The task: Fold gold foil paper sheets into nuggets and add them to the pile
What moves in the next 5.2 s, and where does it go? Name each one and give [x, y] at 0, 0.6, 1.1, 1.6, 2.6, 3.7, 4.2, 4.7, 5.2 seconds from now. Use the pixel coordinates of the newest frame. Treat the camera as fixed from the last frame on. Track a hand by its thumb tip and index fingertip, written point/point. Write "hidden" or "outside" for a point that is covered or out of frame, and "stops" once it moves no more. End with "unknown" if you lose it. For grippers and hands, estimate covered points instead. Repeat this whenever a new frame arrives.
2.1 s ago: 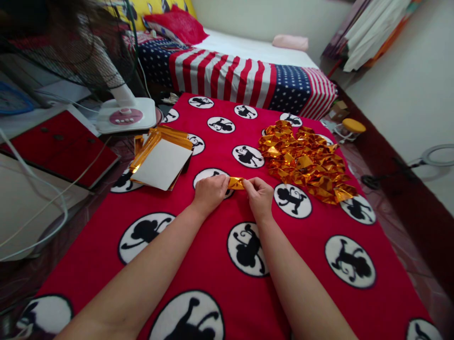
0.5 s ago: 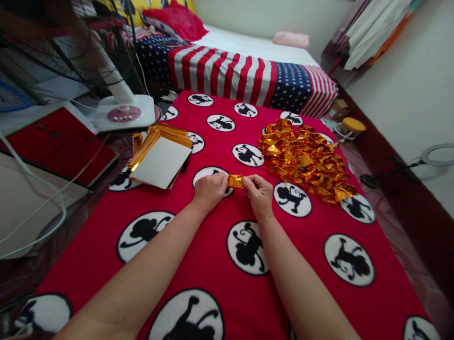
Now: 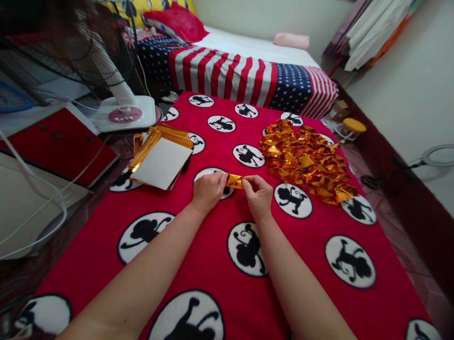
left hand: [226, 175]/[223, 182] [228, 177]/[225, 184] [230, 180]/[226, 186] [226, 176]/[222, 184] [226, 172]/[223, 182] [227, 181]/[227, 186] [229, 176]/[227, 185] [233, 182]/[230, 189] [232, 185]/[228, 195]

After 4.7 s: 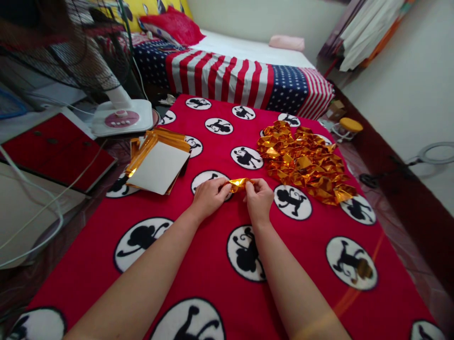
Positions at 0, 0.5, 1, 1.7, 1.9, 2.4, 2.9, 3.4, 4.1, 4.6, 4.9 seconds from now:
folded gold foil nugget: [238, 184] [237, 185] [236, 187] [234, 183] [234, 184] [234, 182] [236, 184] [236, 184] [238, 182] [239, 183] [233, 176]
left hand: [231, 185]/[228, 192] [230, 188]/[226, 198] [230, 189]/[226, 198] [224, 179]/[225, 187] [224, 179]/[225, 187] [224, 177]/[224, 187] [225, 181]/[225, 188] [227, 181]/[227, 190] [228, 178]/[227, 186] [227, 180]/[226, 189] [214, 170]/[219, 181]
right hand: [249, 182]/[247, 185] [248, 183]/[246, 185] [247, 182]/[246, 185] [245, 181]/[244, 188] [245, 181]/[244, 189] [246, 180]/[244, 188] [249, 179]/[246, 189] [249, 179]/[245, 189] [252, 178]/[247, 185] [253, 178]/[248, 184] [265, 177]/[255, 180]

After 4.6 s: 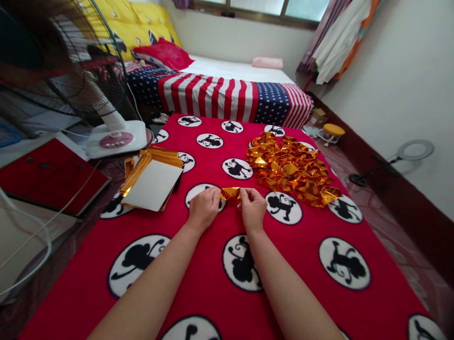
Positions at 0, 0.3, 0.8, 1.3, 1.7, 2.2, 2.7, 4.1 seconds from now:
folded gold foil nugget: [231, 194] [225, 188] [225, 188] [225, 181] [209, 178] [175, 182] [210, 192] [218, 197]
left hand: [219, 191]/[219, 200] [206, 183]/[212, 193] [211, 188]/[216, 182] [212, 189]/[217, 178] [200, 179]/[200, 175] [187, 182]/[186, 173] [201, 185]/[196, 187] [217, 192]/[216, 184]
right hand: [242, 188]/[239, 194] [253, 186]/[246, 189] [238, 196]/[235, 180] [237, 197]/[230, 187] [234, 196]/[228, 192] [231, 196]/[226, 196] stops

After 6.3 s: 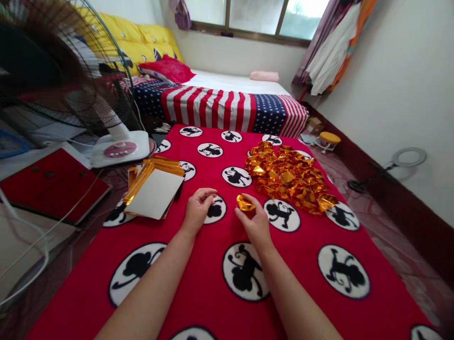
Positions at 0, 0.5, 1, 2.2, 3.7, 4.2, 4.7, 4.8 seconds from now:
folded gold foil nugget: [245, 203] [332, 216] hidden [315, 218] hidden hidden hidden hidden
left hand: [214, 196]/[216, 192] [215, 196]/[218, 194] [216, 197]/[218, 194] [216, 197]/[218, 194] [169, 218]/[161, 190] [163, 214]/[162, 192] [169, 214]/[161, 198] [170, 212]/[160, 195]
right hand: [239, 208]/[243, 195] [322, 217]/[336, 209] unknown

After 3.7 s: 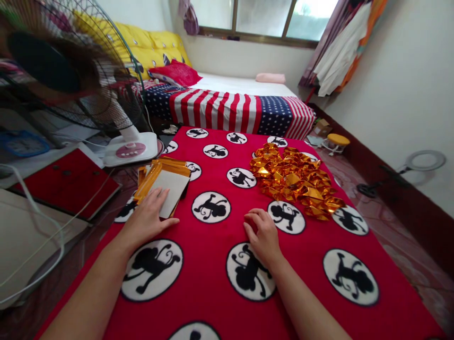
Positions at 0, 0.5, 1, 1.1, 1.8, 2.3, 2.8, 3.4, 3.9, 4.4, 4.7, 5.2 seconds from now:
left hand: [175, 215]/[168, 188] [170, 212]/[169, 191] [175, 212]/[168, 196] [177, 210]/[167, 193] [163, 200]/[165, 199] [168, 199]/[155, 188] [164, 199]/[154, 196] [170, 205]/[167, 201] [164, 198]/[163, 197] [175, 201]/[163, 195] [180, 200]/[169, 192] [174, 192]/[166, 175]

